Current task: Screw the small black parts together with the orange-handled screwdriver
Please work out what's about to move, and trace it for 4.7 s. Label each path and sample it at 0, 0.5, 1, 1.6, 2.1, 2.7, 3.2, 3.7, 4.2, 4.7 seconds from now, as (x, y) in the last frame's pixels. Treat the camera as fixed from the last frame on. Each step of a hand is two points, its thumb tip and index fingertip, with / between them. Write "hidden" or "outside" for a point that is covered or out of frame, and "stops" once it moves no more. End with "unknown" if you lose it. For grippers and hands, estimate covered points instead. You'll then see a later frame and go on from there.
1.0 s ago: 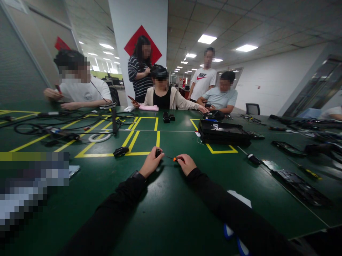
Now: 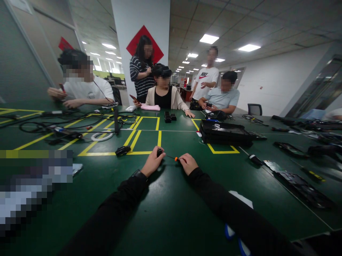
orange-handled screwdriver: (178, 159) (178, 159) (178, 160) (178, 159) (178, 160) (178, 159) (178, 159) (181, 156) (184, 162) (179, 169)
small black plastic part assembly: (160, 152) (160, 152) (161, 153) (160, 152) (160, 152) (160, 152) (160, 152) (159, 155) (162, 159) (160, 160)
right hand: (181, 159)/(179, 160) (181, 159)/(179, 160) (181, 159)/(179, 160) (180, 162)/(179, 159) (180, 161)/(179, 158) (181, 159)/(179, 160) (181, 161)/(179, 160) (182, 154)/(180, 154) (179, 161)/(175, 160) (176, 171)/(172, 169)

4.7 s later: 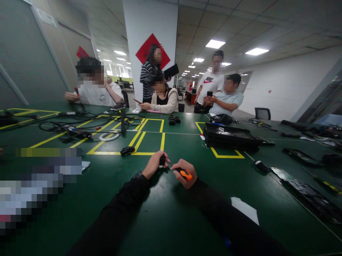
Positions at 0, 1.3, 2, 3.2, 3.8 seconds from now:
right hand: (177, 173)/(173, 170) (173, 170)/(170, 170) (178, 168)/(175, 167) (179, 168)/(177, 162) (178, 167)/(179, 165)

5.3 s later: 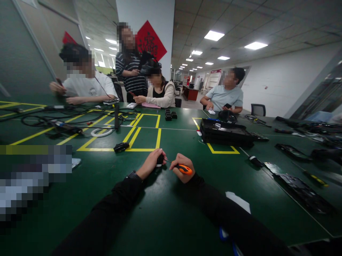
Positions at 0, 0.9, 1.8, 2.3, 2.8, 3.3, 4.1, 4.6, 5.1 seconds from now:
orange-handled screwdriver: (180, 167) (182, 165) (184, 161) (184, 161) (183, 161) (181, 165) (184, 157) stops
right hand: (174, 168)/(170, 170) (175, 164)/(175, 164) (176, 162)/(175, 162) (177, 159)/(175, 158) (175, 159)/(174, 155) (174, 164)/(174, 160) (181, 152)/(178, 152) (180, 155)/(177, 157) (179, 158)/(178, 158)

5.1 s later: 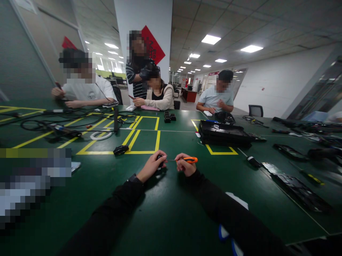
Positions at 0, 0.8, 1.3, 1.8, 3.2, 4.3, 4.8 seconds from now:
orange-handled screwdriver: (183, 160) (181, 163) (182, 162) (180, 164) (181, 165) (179, 167) (181, 165)
right hand: (178, 160)/(177, 160) (176, 166)/(174, 164) (176, 161)/(177, 159) (174, 165)/(173, 164) (176, 163)/(172, 163) (173, 168)/(172, 166) (175, 165)/(174, 163)

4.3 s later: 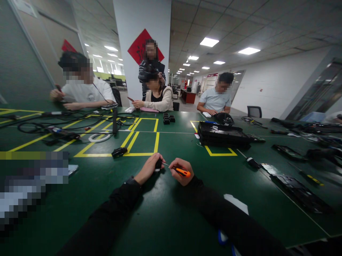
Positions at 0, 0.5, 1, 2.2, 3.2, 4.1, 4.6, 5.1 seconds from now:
orange-handled screwdriver: (178, 169) (180, 167) (180, 166) (180, 164) stops
right hand: (172, 170)/(171, 169) (173, 167)/(173, 165) (174, 165)/(171, 163) (176, 162)/(174, 160) (174, 163)/(173, 160) (175, 162)/(175, 162) (174, 164)/(176, 161) (177, 160)/(174, 160)

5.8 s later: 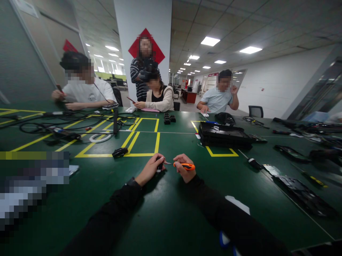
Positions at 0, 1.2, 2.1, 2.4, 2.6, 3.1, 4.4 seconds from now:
right hand: (176, 163)/(175, 161) (174, 168)/(173, 169) (175, 168)/(171, 168) (177, 162)/(171, 165) (176, 163)/(173, 161) (175, 169)/(173, 169) (177, 162)/(173, 164)

